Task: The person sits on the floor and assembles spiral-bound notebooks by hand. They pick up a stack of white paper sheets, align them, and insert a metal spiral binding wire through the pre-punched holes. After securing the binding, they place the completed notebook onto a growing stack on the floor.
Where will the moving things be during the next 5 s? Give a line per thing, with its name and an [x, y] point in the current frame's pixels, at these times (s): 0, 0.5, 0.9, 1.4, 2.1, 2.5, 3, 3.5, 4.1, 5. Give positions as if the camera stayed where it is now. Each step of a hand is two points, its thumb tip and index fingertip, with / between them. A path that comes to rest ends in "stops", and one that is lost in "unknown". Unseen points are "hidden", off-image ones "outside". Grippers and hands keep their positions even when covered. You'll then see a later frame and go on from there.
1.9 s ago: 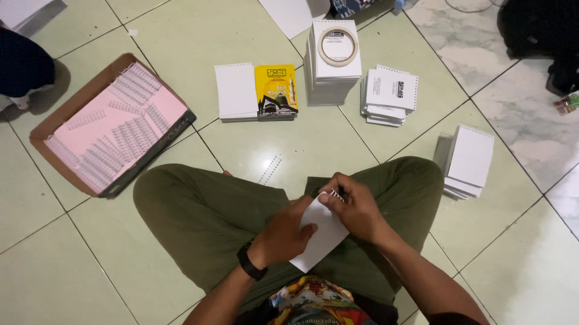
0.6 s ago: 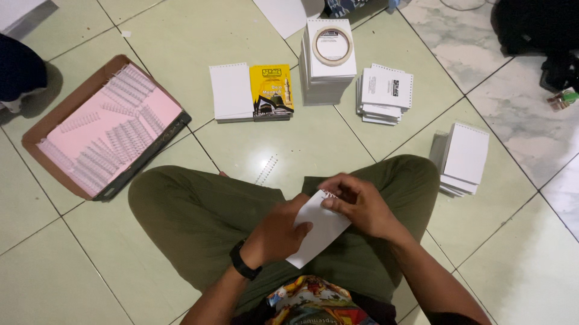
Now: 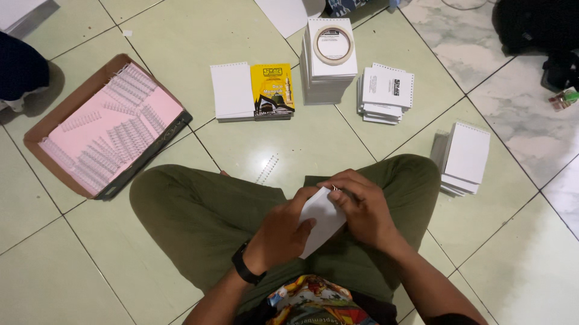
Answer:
left hand: [311, 221]/[320, 189] [312, 226]/[321, 195] [310, 225]/[321, 198] [310, 224]/[318, 196] [307, 223]/[310, 197] [308, 221]/[310, 201] [307, 218]/[310, 197] [308, 227]/[310, 203] [316, 226]/[321, 206] [317, 227]/[324, 209]
right hand: [331, 191]/[321, 185] [330, 202]/[333, 196] [328, 210]/[333, 199] [325, 210]/[338, 201] [335, 210]/[345, 203] [333, 211]/[351, 207] [337, 216]/[353, 207] [345, 221]/[341, 197] [341, 219]/[334, 197] [334, 213]/[333, 202]

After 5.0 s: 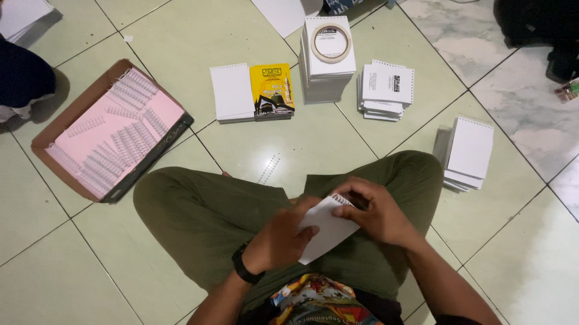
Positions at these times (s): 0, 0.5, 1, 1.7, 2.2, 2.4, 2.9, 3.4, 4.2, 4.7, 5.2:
white spiral-bound notebook: [326, 227] [323, 222] [323, 221] [311, 192] [287, 170] [290, 178] [320, 169] [322, 122] [372, 132] [472, 147] [477, 152]
left hand: [317, 226]/[324, 207] [313, 221]/[317, 202] [309, 220]/[318, 201] [295, 197]/[305, 191] [298, 199]/[310, 189] [308, 205]/[312, 200] [309, 171]/[303, 157] [314, 123]/[300, 106] [320, 155]/[325, 144] [390, 141]/[391, 137] [478, 145]/[438, 142]
right hand: [334, 212]/[333, 200] [342, 220]/[343, 212] [335, 207]/[352, 205] [312, 201]/[316, 190] [331, 188]/[339, 190] [338, 182]/[345, 167] [345, 158]/[358, 153] [333, 131]/[337, 123] [397, 148]/[405, 134] [496, 155]/[513, 160] [483, 149]/[474, 158]

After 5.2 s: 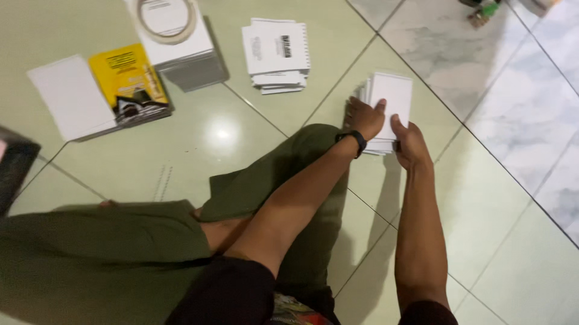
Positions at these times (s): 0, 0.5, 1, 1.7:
punched white paper set with black logo: [276, 48] [276, 48] [275, 42] [234, 77]
left hand: [386, 99]/[351, 100] [283, 139]/[284, 126] [184, 138]/[177, 123] [186, 143]/[174, 120]
right hand: [388, 107]/[385, 114] [343, 66]/[348, 55] [283, 45]/[307, 38] [251, 77]/[274, 56]

